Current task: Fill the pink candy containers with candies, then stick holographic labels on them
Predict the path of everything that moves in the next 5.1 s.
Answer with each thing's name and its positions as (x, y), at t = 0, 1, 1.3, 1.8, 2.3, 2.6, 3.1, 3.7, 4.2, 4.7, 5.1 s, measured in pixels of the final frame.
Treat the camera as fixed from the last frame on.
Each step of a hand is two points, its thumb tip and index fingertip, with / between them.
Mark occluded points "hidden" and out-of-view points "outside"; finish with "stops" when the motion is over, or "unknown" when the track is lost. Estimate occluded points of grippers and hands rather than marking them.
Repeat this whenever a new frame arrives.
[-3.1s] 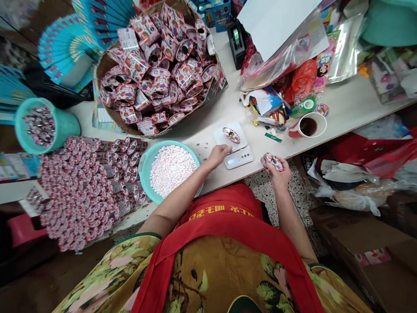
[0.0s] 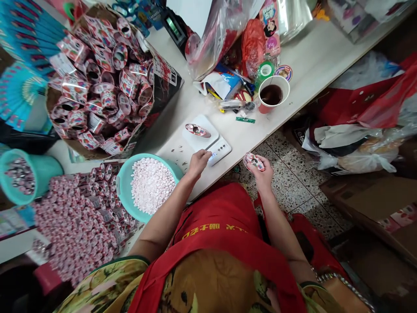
pink oval candy container: (255, 162) (275, 165) (294, 158) (286, 149) (280, 146) (284, 146) (290, 144) (287, 143) (265, 139) (262, 144) (260, 146)
small green strip tool: (246, 120) (246, 120) (246, 125) (243, 130) (205, 156) (211, 152) (219, 145) (228, 139) (195, 163) stops
left hand: (209, 152)/(208, 156) (240, 133)/(246, 129) (242, 128)/(243, 127) (238, 137)/(239, 135) (207, 157)/(206, 159) (211, 151)/(210, 152) (221, 148)/(220, 150) (228, 143)/(227, 145) (196, 168)/(194, 165) (228, 122)/(234, 120) (207, 164)/(209, 162)
right hand: (248, 163)/(254, 157) (271, 170)/(275, 161) (292, 161)/(293, 154) (283, 153)/(285, 144) (277, 153)/(277, 142) (281, 152)/(282, 141) (288, 150)/(289, 139) (283, 148)/(284, 138) (262, 146)/(262, 135) (255, 149)/(259, 138) (252, 151)/(257, 141)

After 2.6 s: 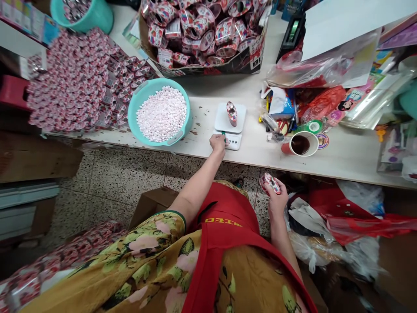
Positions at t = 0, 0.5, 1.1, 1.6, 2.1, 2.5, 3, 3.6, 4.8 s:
pink oval candy container: (271, 183) (276, 187) (275, 184) (266, 166) (260, 165) (257, 165) (256, 167) (271, 176) (243, 155)
small green strip tool: (224, 136) (235, 138) (244, 140) (206, 132) (204, 131) (204, 131) (232, 136) (267, 141) (267, 141)
left hand: (224, 136)/(223, 136) (233, 141)/(231, 142) (241, 143)/(239, 144) (204, 135)/(204, 133) (256, 131)/(261, 134) (213, 141)/(216, 141) unknown
right hand: (266, 184)/(273, 179) (271, 187)/(278, 183) (270, 183)/(277, 178) (260, 167)/(267, 161) (254, 164)/(263, 161) (250, 164)/(259, 162) (250, 167)/(258, 163) (265, 176)/(275, 171) (235, 151)/(248, 153)

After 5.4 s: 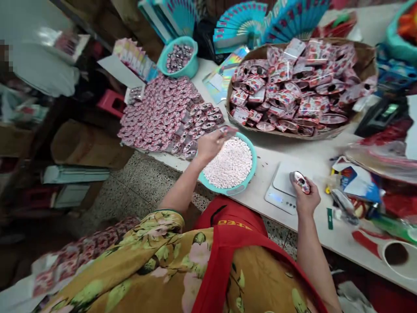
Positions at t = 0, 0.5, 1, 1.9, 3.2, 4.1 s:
right hand: (295, 183)/(306, 179) (330, 211)/(339, 213) (309, 214)/(315, 215) (322, 227)/(323, 225) (255, 170)/(259, 168) (265, 160)/(271, 166)

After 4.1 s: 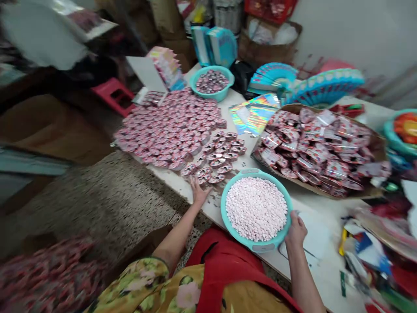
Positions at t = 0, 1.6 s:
teal basket of white candies: (256, 210) (269, 208)
left hand: (213, 187)/(197, 174) (256, 115)/(251, 102)
right hand: (292, 212)/(292, 216) (303, 224)/(304, 231)

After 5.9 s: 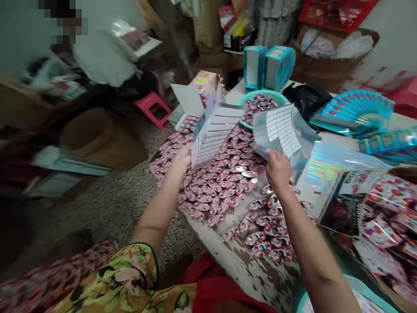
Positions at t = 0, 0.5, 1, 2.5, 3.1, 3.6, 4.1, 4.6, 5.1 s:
stack of holographic label sheets: (283, 135) (267, 140) (261, 145) stops
white-backed holographic label sheet: hidden hidden (190, 181) (220, 198) stops
batch of capped pink candy containers: (212, 178) (212, 178) (212, 178) (192, 161) (195, 167) (185, 163) (188, 163) (186, 156) (188, 151)
right hand: (271, 159)/(266, 153) (210, 189)/(216, 176) (114, 232)/(101, 233) (180, 133)/(182, 132) (183, 137)/(187, 133) (165, 143)/(173, 143) (171, 139)/(175, 139) (214, 164)/(220, 162) (209, 172)/(214, 172)

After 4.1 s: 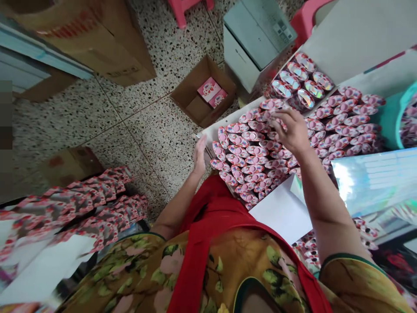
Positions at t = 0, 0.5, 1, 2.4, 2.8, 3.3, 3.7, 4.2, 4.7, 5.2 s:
white-backed holographic label sheet: (284, 210) (284, 210) (284, 210) (284, 210) (284, 210) (284, 210) (284, 210) (284, 210) (284, 210) (292, 203)
holographic label strip: hidden hidden hidden (301, 162) (282, 137) (300, 111) (308, 112) (297, 115) (293, 117) (298, 117)
batch of capped pink candy containers: (261, 152) (268, 147) (291, 151) stops
right hand: (274, 122)/(270, 116) (310, 181)/(313, 175) (301, 190)/(303, 189) (317, 161)/(302, 155) (287, 137)/(288, 145) (306, 117)/(303, 124) (325, 108)/(297, 122) (297, 120)/(296, 126) (301, 123)/(301, 123) (314, 183)/(317, 177)

